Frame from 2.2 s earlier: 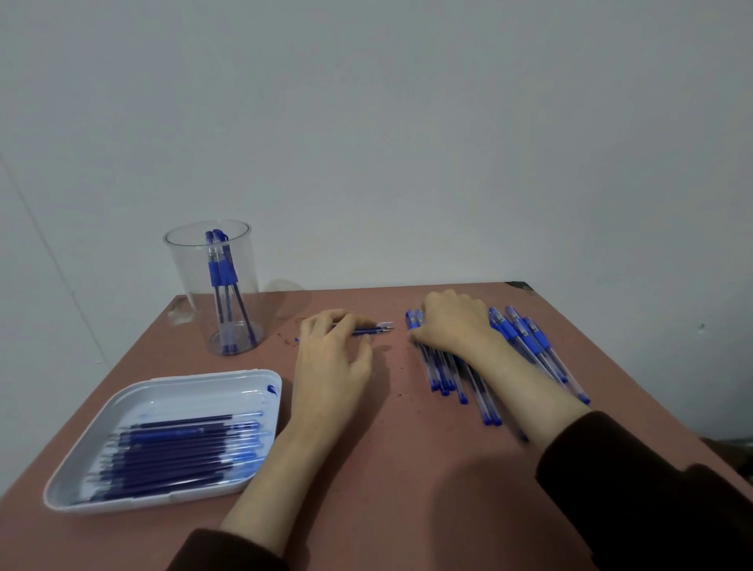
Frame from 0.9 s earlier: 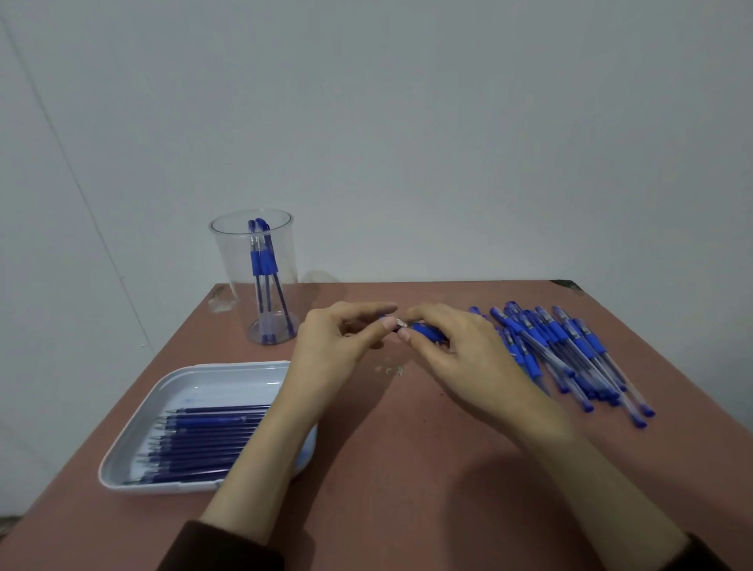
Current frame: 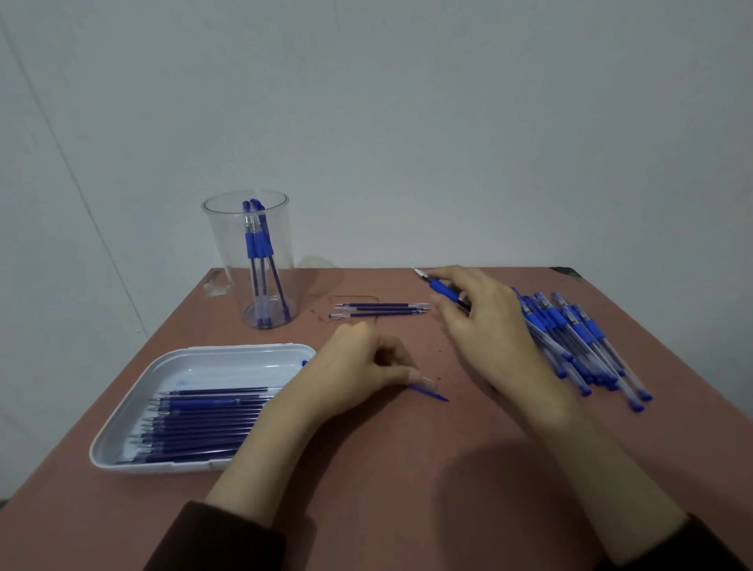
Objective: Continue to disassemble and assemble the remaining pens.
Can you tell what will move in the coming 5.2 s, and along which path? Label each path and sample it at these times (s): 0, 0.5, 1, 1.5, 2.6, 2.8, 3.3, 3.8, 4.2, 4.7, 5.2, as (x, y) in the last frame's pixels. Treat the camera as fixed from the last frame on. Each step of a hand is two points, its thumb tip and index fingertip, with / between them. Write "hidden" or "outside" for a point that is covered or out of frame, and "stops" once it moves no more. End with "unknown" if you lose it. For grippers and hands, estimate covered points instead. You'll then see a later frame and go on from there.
clear pen with blue grip: (459, 300) (423, 335) (414, 327) (418, 293) (446, 297) (443, 299) (412, 312) (411, 311) (414, 306) (441, 303) (447, 299)
small silver pen tip cone: (420, 273) (391, 274) (375, 270) (395, 266) (393, 367) stops
blue ink refill: hidden hidden hidden hidden (412, 273) (407, 274) (375, 293) (371, 288) (371, 280) (375, 249) (382, 306)
left hand: (425, 374)/(417, 374) (394, 285)/(417, 277) (383, 284)/(397, 279) (376, 279)/(368, 257) (390, 360)/(410, 342) (387, 365)/(415, 346) (388, 294)/(395, 291) (360, 281)/(346, 255) (370, 281)/(365, 254) (366, 255)/(376, 235) (374, 301)/(385, 295)
right hand: (437, 295)/(424, 273) (406, 298)/(383, 321) (396, 288)/(374, 311) (409, 283)/(395, 292) (426, 286)/(426, 291) (422, 289)/(423, 295) (391, 309)/(383, 304) (392, 309)/(389, 309) (396, 306)/(390, 306) (423, 296)/(421, 298) (429, 291)/(425, 293)

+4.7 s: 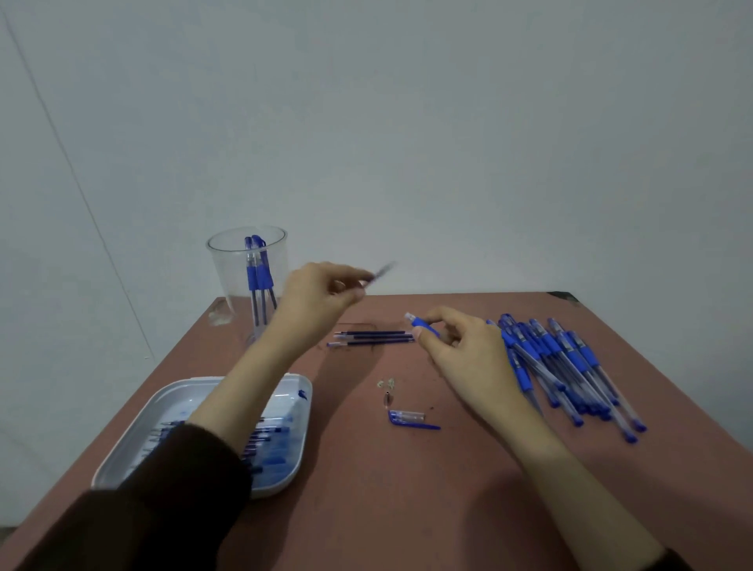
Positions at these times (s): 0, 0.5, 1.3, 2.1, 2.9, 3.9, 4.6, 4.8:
clear pen with blue grip: (433, 332) (439, 329) (375, 381) (368, 378) (386, 326) (428, 315) (422, 329) (410, 336)
blue ink refill: (367, 283) (378, 334) (370, 339) hidden hidden hidden hidden hidden
blue ink refill: hidden hidden (229, 422) (270, 334) (327, 312) (344, 321) (356, 333) (360, 336)
blue ink refill: hidden hidden (349, 398) (347, 397) (359, 332) (377, 334) hidden hidden
left hand: (360, 287)/(369, 268) (371, 330)/(381, 323) (223, 415)/(242, 405) (248, 337)/(271, 331) (312, 321)/(325, 306) (344, 321)/(352, 315) (350, 333)/(362, 320) (358, 338)/(367, 325)
right hand: (414, 327)/(413, 328) (420, 321)/(417, 323) (356, 382)/(353, 378) (353, 387)/(370, 391) (378, 325)/(377, 323) (418, 320)/(401, 309) (408, 329)/(392, 318) (393, 339)/(380, 324)

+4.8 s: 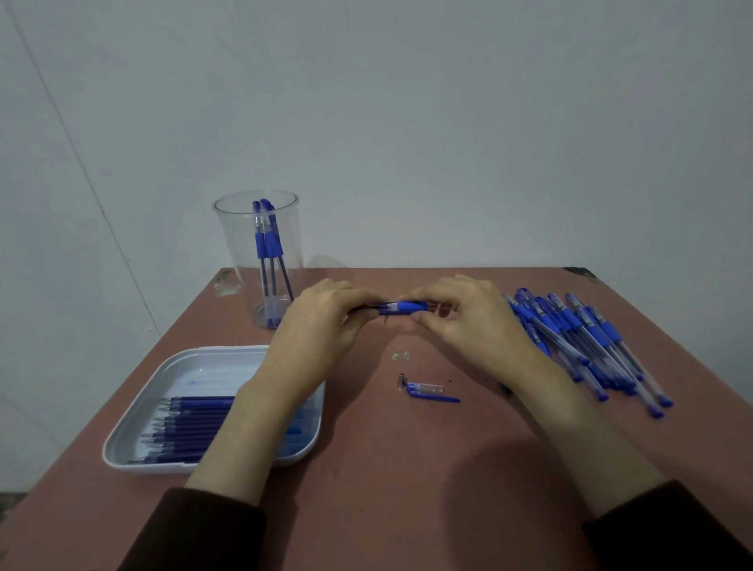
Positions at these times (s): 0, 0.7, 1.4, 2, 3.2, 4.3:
clear pen with blue grip: (428, 307) (444, 291) (448, 291) (435, 287) (410, 317) (404, 323)
small silver pen tip cone: (401, 380) (401, 380) (407, 376) (367, 273) (368, 261) (366, 265)
blue ink refill: (376, 306) (443, 279) (446, 282) (430, 283) (409, 316) (403, 321)
left hand: (374, 309)/(384, 295) (396, 334)/(413, 324) (403, 357)/(423, 351) (367, 277)/(361, 250) (371, 270)/(383, 267) (377, 271)/(395, 274)
right hand: (411, 310)/(397, 294) (433, 263)/(424, 249) (433, 263)/(425, 248) (413, 285)/(403, 273) (388, 288)/(375, 292) (385, 294)/(369, 311)

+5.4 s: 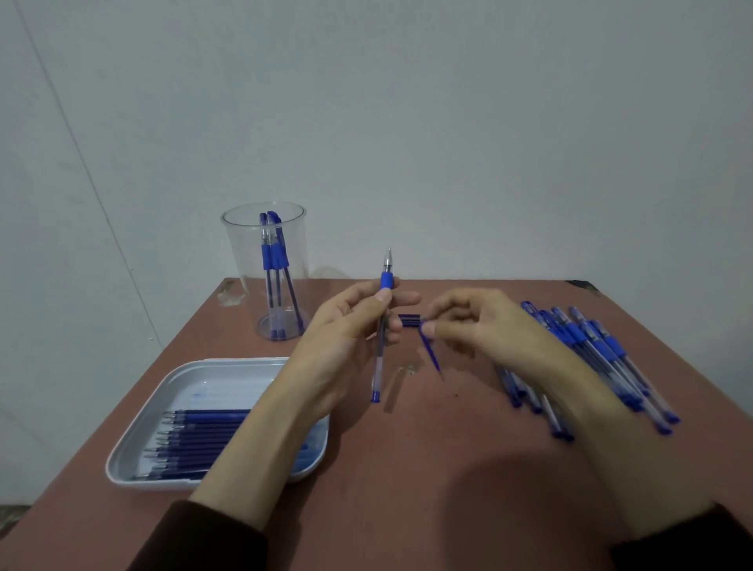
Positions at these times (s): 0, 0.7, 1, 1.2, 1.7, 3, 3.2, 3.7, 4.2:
clear pen with blue grip: (382, 327) (400, 338) (402, 329) (403, 330) (399, 313) (260, 273) stops
clear pen cap with blue clip: (429, 344) (435, 286) (432, 291) (431, 296) (437, 265) (253, 224) stops
small silver pen tip cone: (388, 260) (437, 290) (435, 294) (432, 299) hidden hidden hidden hidden hidden
left hand: (390, 294)/(405, 284) (424, 316)/(425, 291) (418, 319)/(405, 271) (418, 320)/(403, 272) (381, 284)/(381, 266) (294, 259)/(222, 212) (289, 256)/(209, 214) (416, 310)/(424, 300) (430, 315)/(432, 300)
right hand: (421, 327)/(420, 322) (443, 274)/(441, 266) (442, 276)/(442, 274) (439, 279)/(441, 279) (428, 274)/(434, 251) (257, 202)/(243, 189) (278, 194)/(263, 179) (520, 304)/(511, 301) (541, 317)/(557, 324)

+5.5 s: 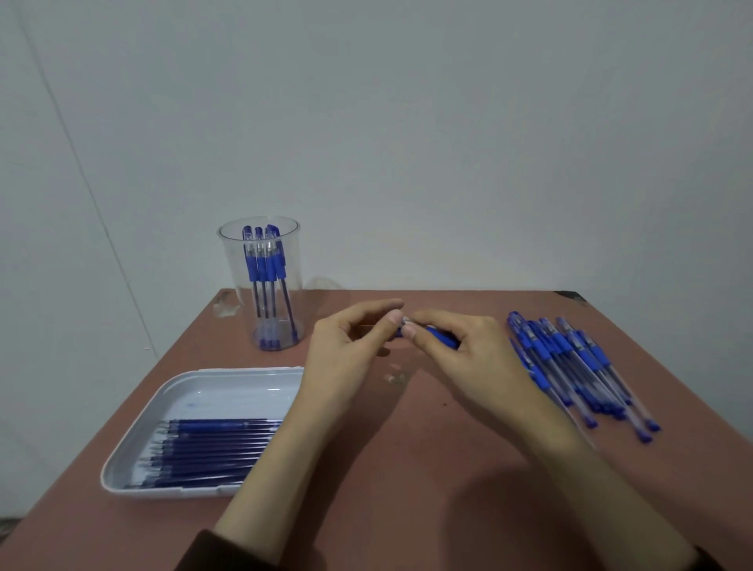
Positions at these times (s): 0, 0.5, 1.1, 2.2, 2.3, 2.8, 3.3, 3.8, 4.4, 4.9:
clear pen with blue grip: (454, 344) (478, 337) (433, 368) (423, 360) (436, 353) (423, 340) (449, 325) (419, 337) (432, 342) (471, 336)
clear pen cap with blue clip: (406, 323) (417, 384) (424, 424) stops
small silver pen tip cone: hidden (441, 298) (399, 300) (388, 302) (409, 289) (355, 298) (398, 388) stops
blue ink refill: hidden hidden hidden hidden hidden (391, 315) (424, 295) (385, 315) (346, 294) (379, 302)
left hand: (398, 315)/(404, 302) (412, 352)/(414, 353) (405, 306)/(429, 306) (396, 305)/(384, 280) (389, 302)/(376, 275) (366, 300)/(362, 281) (402, 384)/(413, 370) (395, 311)/(405, 312) (343, 292)/(329, 268) (378, 300)/(390, 287)
right hand: (404, 324)/(391, 321) (454, 321)/(446, 310) (415, 327)/(397, 351) (400, 326)/(391, 351) (413, 314)/(395, 334) (405, 333)/(394, 351) (434, 313)/(422, 324) (398, 335)/(389, 345) (405, 341)/(405, 355) (442, 315)/(440, 326)

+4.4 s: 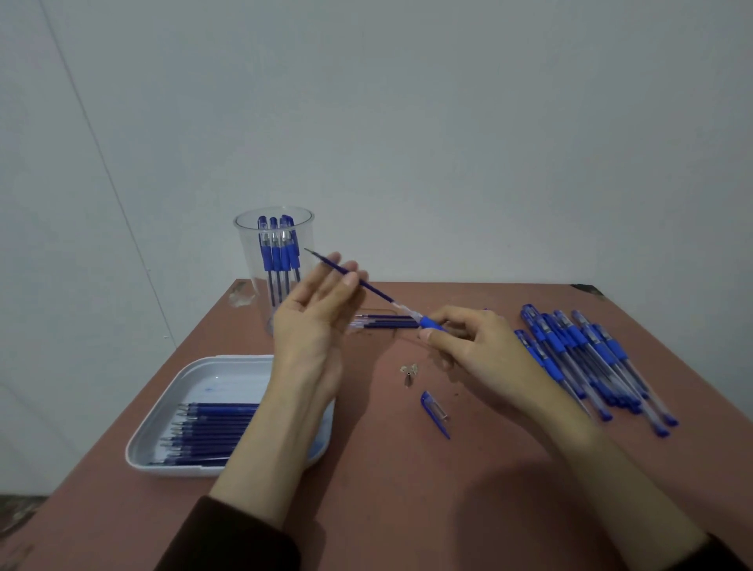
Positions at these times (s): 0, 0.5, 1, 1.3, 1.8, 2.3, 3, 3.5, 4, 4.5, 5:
clear pen with blue grip: (445, 331) (485, 326) (478, 329) (440, 339) (414, 362) (447, 334) (447, 339) (445, 322) (465, 323) (449, 324) (452, 340)
small silver pen tip cone: (408, 380) (408, 380) (408, 380) (408, 380) (408, 380) (408, 380) (408, 380) (408, 380) (411, 379) (387, 308) (395, 321)
blue ink refill: (360, 281) (391, 292) (402, 315) (392, 318) (392, 318) hidden hidden hidden hidden hidden hidden
blue ink refill: hidden hidden hidden hidden (261, 411) (341, 340) (386, 338) (407, 282) (464, 313) (447, 322) (451, 340)
left hand: (357, 280)/(343, 256) (390, 290)/(403, 277) (394, 305)/(401, 302) (351, 331)/(360, 326) (273, 413)/(283, 402) (333, 342)/(355, 333) (360, 341)/(392, 327) (401, 288)/(431, 282) (421, 369)/(436, 360) (388, 312)/(384, 281) (400, 323)/(395, 292)
right hand: (417, 330)/(418, 343) (455, 304)/(452, 315) (447, 309)/(444, 317) (413, 337)/(410, 343) (388, 362)/(387, 370) (428, 340)/(414, 331) (426, 335)/(408, 325) (419, 319)/(410, 309) (446, 296)/(435, 283) (421, 319)/(411, 311) (412, 336)/(399, 323)

